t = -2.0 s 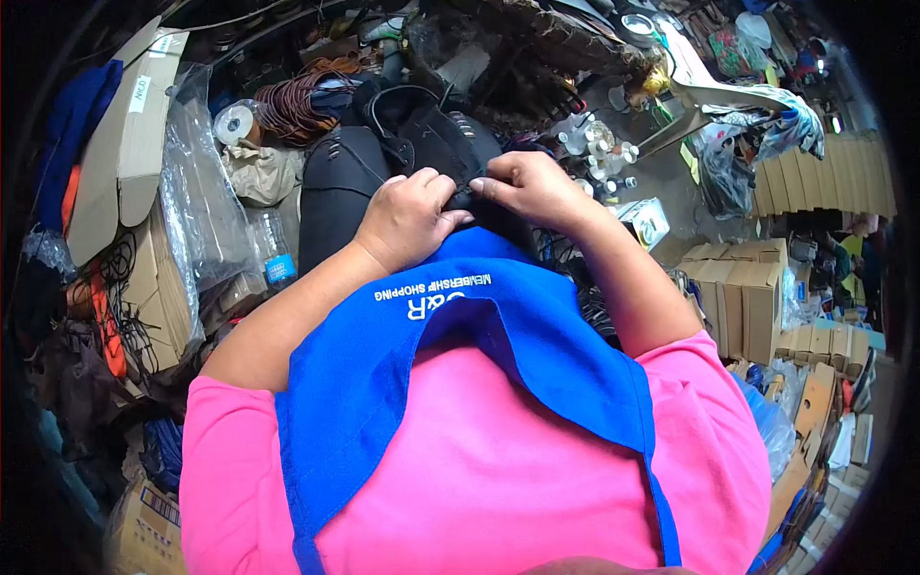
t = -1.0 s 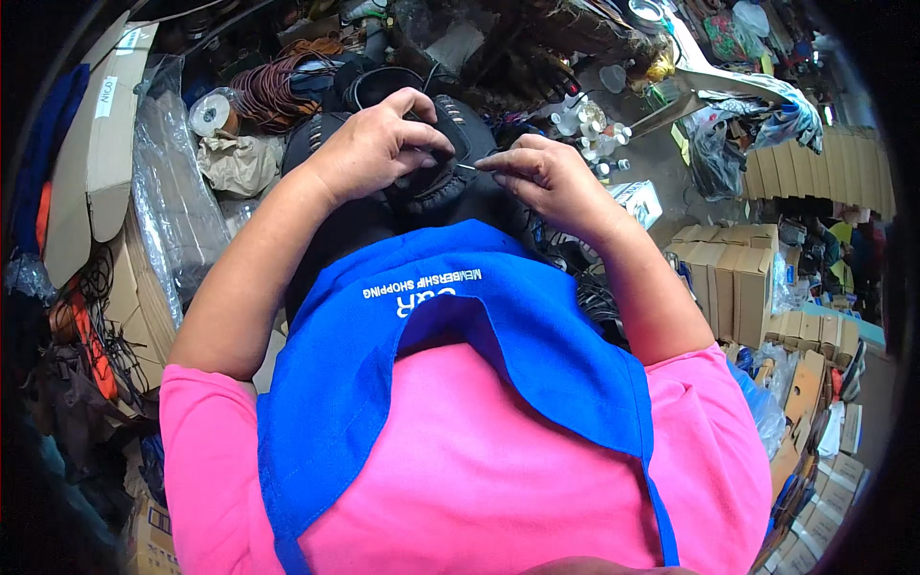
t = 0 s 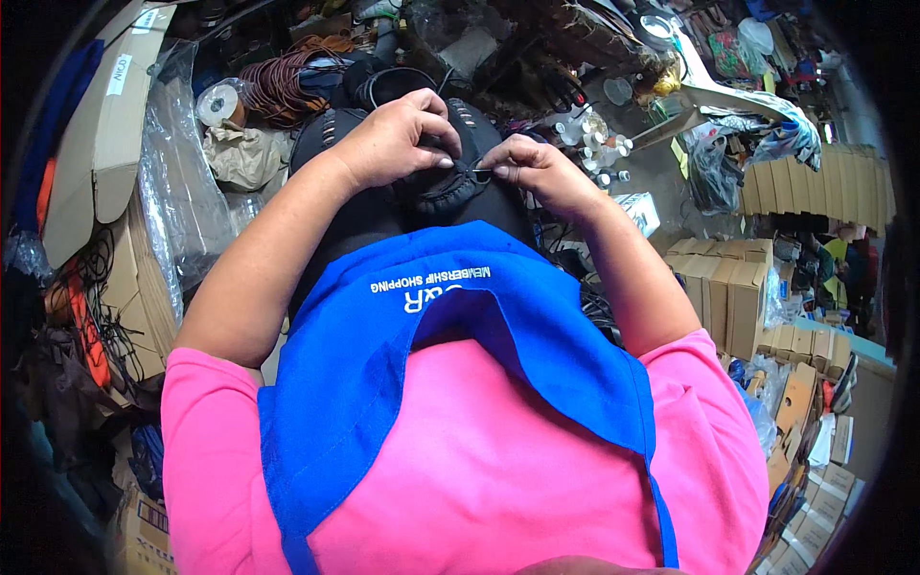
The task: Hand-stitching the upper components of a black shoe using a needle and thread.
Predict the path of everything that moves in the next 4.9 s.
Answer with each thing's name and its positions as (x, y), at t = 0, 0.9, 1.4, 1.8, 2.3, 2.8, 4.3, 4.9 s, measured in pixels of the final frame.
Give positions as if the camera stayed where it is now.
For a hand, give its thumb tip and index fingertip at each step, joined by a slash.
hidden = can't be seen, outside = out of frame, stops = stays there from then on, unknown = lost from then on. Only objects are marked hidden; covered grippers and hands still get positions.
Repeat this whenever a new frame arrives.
sewing needle with black thread: (479, 171) (444, 169) (457, 169) (458, 172) hidden hidden hidden (436, 167)
sewing needle with black thread: hidden hidden (440, 167) (439, 170) (443, 171) (440, 169) (441, 165) (478, 165)
left hand: (440, 168)/(453, 151) (278, 138)/(300, 116) (406, 168)/(423, 155) (406, 173)/(423, 159) (419, 173)/(433, 162) (412, 181)/(423, 173) (425, 176)/(429, 160) (419, 167)/(418, 159)
right hand: (495, 173)/(482, 171) (488, 206)/(461, 177) (495, 184)/(470, 168) (489, 176)/(467, 170) (485, 181)/(462, 169) (480, 187)/(464, 167) (471, 178)/(458, 164) (493, 172)/(495, 171)

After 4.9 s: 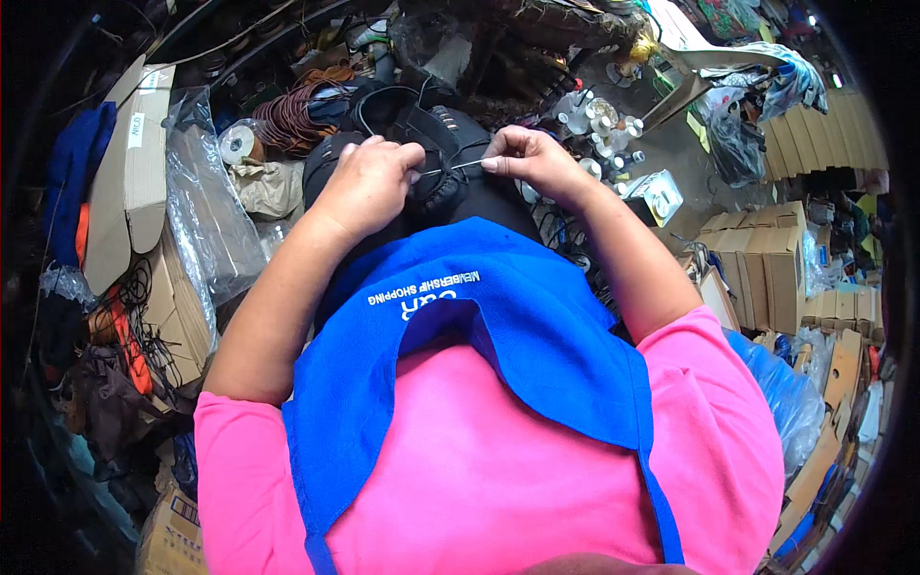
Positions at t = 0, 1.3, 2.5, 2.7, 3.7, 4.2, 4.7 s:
sewing needle with black thread: (469, 164) (536, 145) (449, 156) (449, 166) hidden hidden (476, 153)
left hand: (412, 175)/(411, 168) (266, 219)/(272, 210) (428, 167)/(433, 149) (432, 170)/(431, 160) (420, 188)/(449, 174) (423, 184)/(440, 167) (400, 194)/(390, 162)
right hand: (484, 168)/(487, 167) (552, 145)/(551, 148) (475, 152)/(463, 144) (473, 162)/(457, 154) (479, 177)/(456, 175) (469, 182)/(457, 178) (474, 146)/(475, 152)

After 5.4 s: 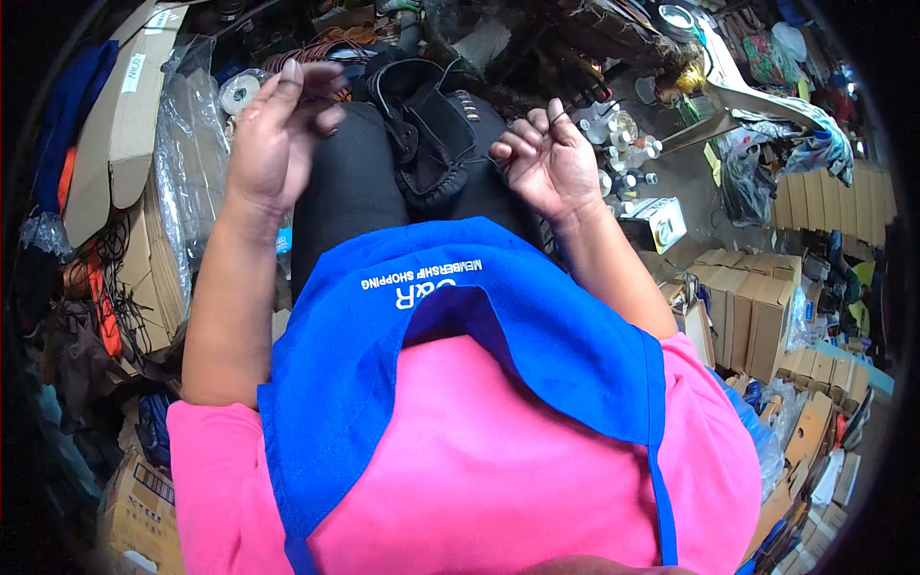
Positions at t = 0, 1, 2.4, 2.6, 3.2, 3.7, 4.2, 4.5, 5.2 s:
left hand: (301, 71)/(329, 82) (445, 147)/(451, 133) (454, 152)/(467, 144) (453, 153)/(466, 144) (451, 154)/(462, 145) (441, 163)/(462, 152) (442, 163)/(463, 152) (442, 166)/(462, 152) (370, 184)/(377, 163)
right hand: (561, 97)/(547, 128) (463, 169)/(485, 158) (499, 169)/(485, 154) (495, 162)/(484, 151) (489, 165)/(476, 152) (492, 169)/(481, 155) (500, 169)/(483, 160) (502, 174)/(483, 162) (495, 188)/(492, 172)

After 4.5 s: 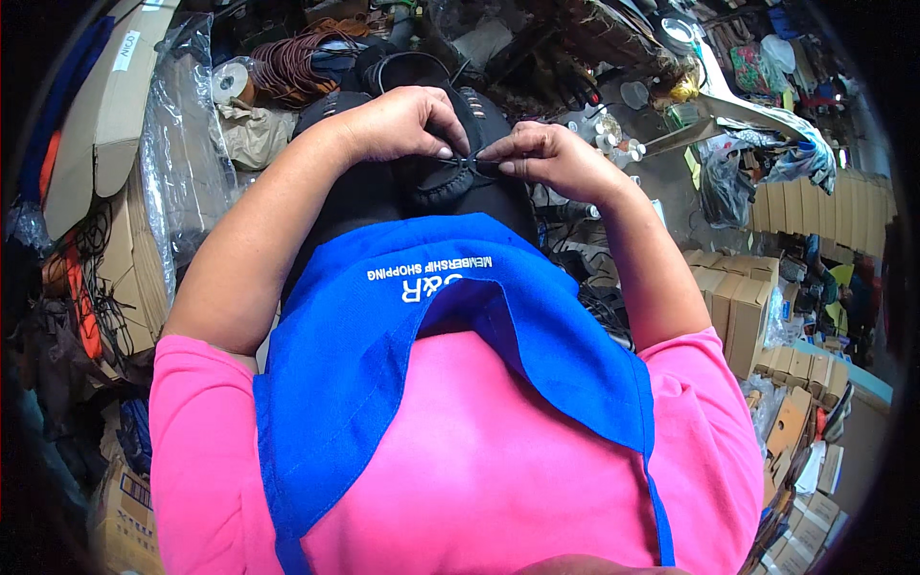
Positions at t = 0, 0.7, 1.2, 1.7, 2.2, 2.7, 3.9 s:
sewing needle with black thread: hidden hidden hidden hidden hidden (391, 177) (441, 161)
sewing needle with black thread: (469, 160) (454, 158) (454, 158) (454, 158) (454, 158) (442, 160) (461, 162)
left hand: (442, 162)/(463, 150) (369, 178)/(378, 156) (341, 42)/(362, 78) (294, 115)/(302, 128) (212, 146)/(237, 115) (379, 192)/(384, 179) (421, 160)/(435, 153)
right hand: (502, 173)/(483, 160) (494, 186)/(490, 170) (591, 103)/(578, 139) (572, 164)/(562, 189) (496, 154)/(489, 134) (483, 190)/(465, 168) (489, 171)/(468, 161)

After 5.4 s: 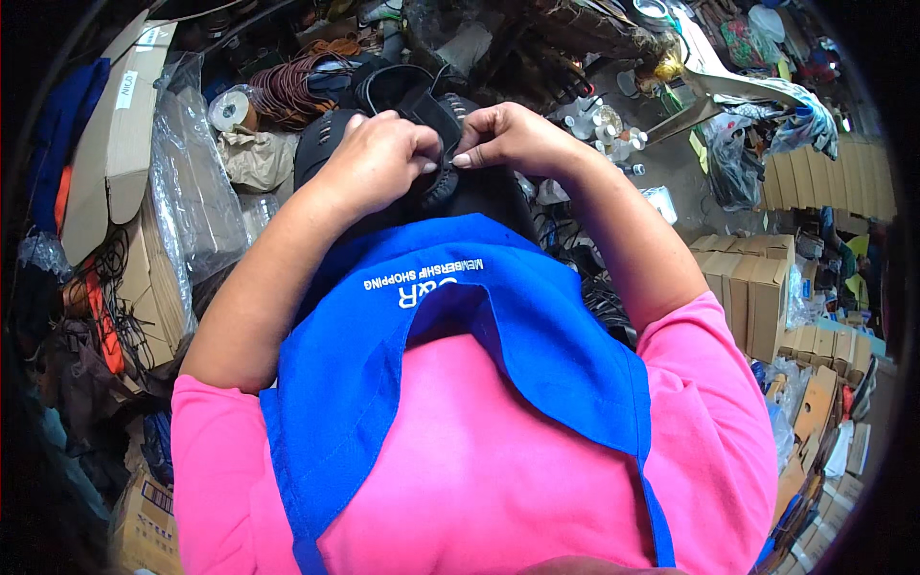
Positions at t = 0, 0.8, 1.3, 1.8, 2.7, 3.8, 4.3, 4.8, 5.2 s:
sewing needle with black thread: hidden hidden hidden (578, 110) (518, 150) (450, 170) hidden hidden hidden
left hand: (420, 167)/(418, 157) (423, 170)/(430, 163) (410, 177)/(417, 171) (337, 158)/(339, 154) (314, 157)/(314, 135) (431, 175)/(450, 162) (426, 176)/(455, 163) (429, 167)/(440, 145) (423, 158)/(425, 120)
right hand: (461, 163)/(468, 158) (514, 120)/(515, 110) (488, 166)/(469, 160) (600, 103)/(592, 108) (542, 164)/(533, 152) (480, 174)/(467, 166) (484, 170)/(465, 168) (469, 169)/(458, 163) (460, 162)/(459, 153)

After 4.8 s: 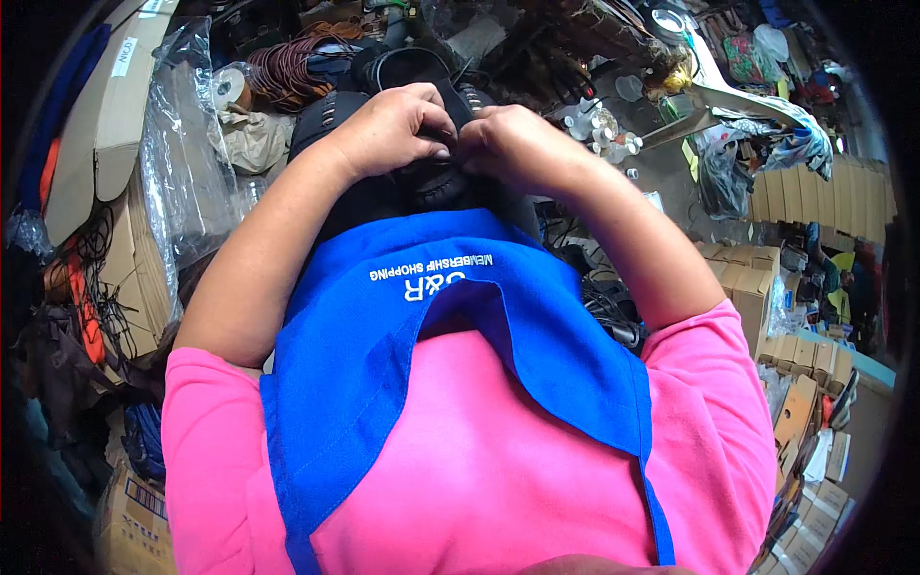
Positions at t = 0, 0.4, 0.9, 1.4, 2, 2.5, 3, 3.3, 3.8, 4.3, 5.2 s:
black shoe upper: (428, 126) (430, 124) (422, 122) (422, 122) (413, 116) (439, 115) (442, 112) (433, 117) (437, 121) (434, 116) (434, 124)
left hand: (435, 158)/(447, 137) (430, 149)/(436, 110) (338, 71)/(369, 84) (302, 72)/(302, 112) (366, 80)/(338, 78) (382, 83)/(358, 70) (445, 151)/(433, 123) (455, 196)/(440, 172) (452, 200)/(437, 175) (451, 202)/(435, 177) (435, 144)/(468, 131)
right hand: (476, 163)/(464, 156) (468, 155)/(467, 146) (512, 93)/(507, 93) (552, 122)/(549, 166) (469, 139)/(458, 95) (465, 165)/(480, 174) (462, 150)/(484, 160) (474, 150)/(501, 135) (502, 187)/(532, 186) (492, 181)/(507, 177) (523, 165)/(502, 150)

